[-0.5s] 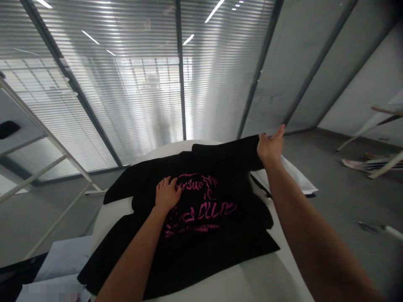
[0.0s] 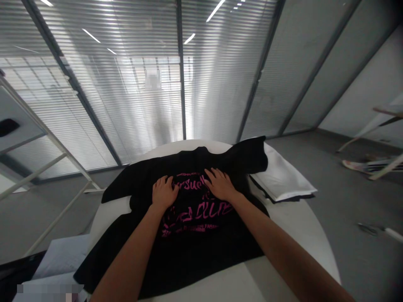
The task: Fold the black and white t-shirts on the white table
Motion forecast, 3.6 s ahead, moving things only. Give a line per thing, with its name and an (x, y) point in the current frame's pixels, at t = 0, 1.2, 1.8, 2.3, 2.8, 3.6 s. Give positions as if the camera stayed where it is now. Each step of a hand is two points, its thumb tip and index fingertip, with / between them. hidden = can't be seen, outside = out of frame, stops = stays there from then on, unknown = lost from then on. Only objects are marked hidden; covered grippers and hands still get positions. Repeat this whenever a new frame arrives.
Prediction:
left hand: (176, 185)/(173, 177) (173, 186)/(170, 177) (174, 186)/(171, 179) (174, 186)/(172, 178) (173, 186)/(172, 179) (124, 181)/(115, 184)
right hand: (207, 178)/(207, 169) (196, 188)/(195, 177) (199, 183)/(199, 178) stops

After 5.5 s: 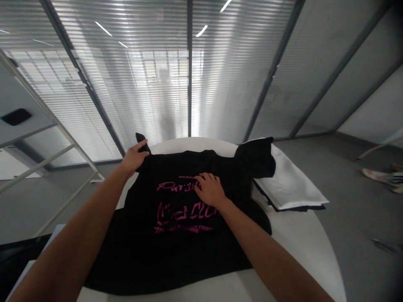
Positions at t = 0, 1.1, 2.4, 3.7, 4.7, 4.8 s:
left hand: (151, 155)/(148, 142) (152, 172)/(151, 164) (136, 168)/(136, 161) (165, 171)/(162, 164) stops
right hand: (196, 185)/(194, 178) (196, 185)/(194, 177) (198, 181)/(196, 173) (207, 176)/(209, 170) (249, 147)/(264, 142) (251, 147)/(261, 143)

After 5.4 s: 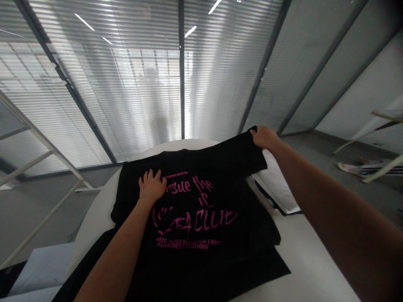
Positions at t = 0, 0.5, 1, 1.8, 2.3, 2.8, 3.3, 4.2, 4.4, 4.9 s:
right hand: (250, 131)/(254, 133) (225, 138)/(230, 140) (211, 172)/(215, 163) (219, 171)/(221, 163) (224, 172)/(228, 163) (222, 173)/(225, 165) (224, 173)/(226, 165) (229, 172)/(228, 171) (224, 171)/(220, 167) (197, 187)/(189, 181)

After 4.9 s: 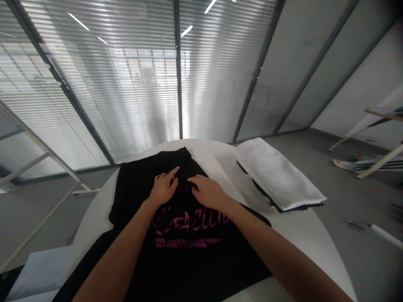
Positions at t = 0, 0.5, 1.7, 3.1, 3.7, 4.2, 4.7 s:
black t-shirt with pink print: (179, 225) (177, 226) (167, 236) (153, 234) (154, 236) (161, 235) (185, 226)
left hand: (176, 179)/(179, 168) (178, 178)/(183, 172) (167, 174)/(171, 164) (125, 171)/(127, 160) (126, 178)/(121, 172) (141, 186)/(141, 174) (168, 177)/(168, 162)
right hand: (194, 186)/(187, 181) (189, 191)/(183, 185) (172, 205)/(173, 205) (155, 217)/(159, 206) (167, 241)/(152, 228) (179, 196)/(174, 194) (217, 176)/(210, 176)

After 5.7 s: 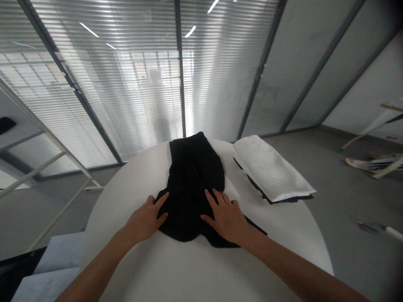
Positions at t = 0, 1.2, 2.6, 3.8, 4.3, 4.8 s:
black t-shirt with pink print: (194, 191) (198, 179) (201, 193) (202, 203) stops
left hand: (166, 212)/(167, 192) (184, 210)/(180, 191) (195, 237)/(194, 241) (190, 219)/(195, 214) (176, 196)/(181, 184) (178, 203)/(183, 192)
right hand: (204, 213)/(206, 190) (216, 193)/(210, 187) (209, 212)/(207, 214) (224, 226)/(209, 218) (221, 204)/(214, 201) (225, 194)/(220, 182)

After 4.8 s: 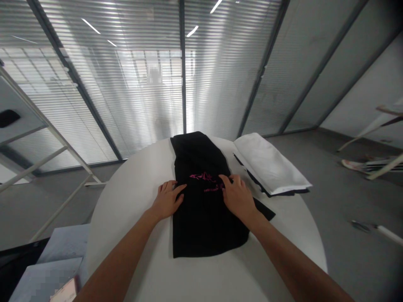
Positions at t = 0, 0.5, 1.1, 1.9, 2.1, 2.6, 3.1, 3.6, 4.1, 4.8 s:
left hand: (181, 195)/(186, 185) (179, 193)/(184, 184) (197, 210)/(205, 201) (205, 209)/(206, 190) (210, 217)/(199, 182) (193, 195)/(194, 180) (194, 210)/(201, 185) (186, 196)/(184, 194) (193, 224)/(184, 226) (185, 192)/(186, 184)
right hand: (226, 187)/(222, 176) (224, 178)/(222, 173) (225, 219)/(201, 194) (215, 191)/(209, 185) (213, 189)/(207, 178) (212, 207)/(206, 174) (210, 208)/(206, 169) (199, 227)/(193, 190) (232, 223)/(213, 231) (216, 195)/(213, 190)

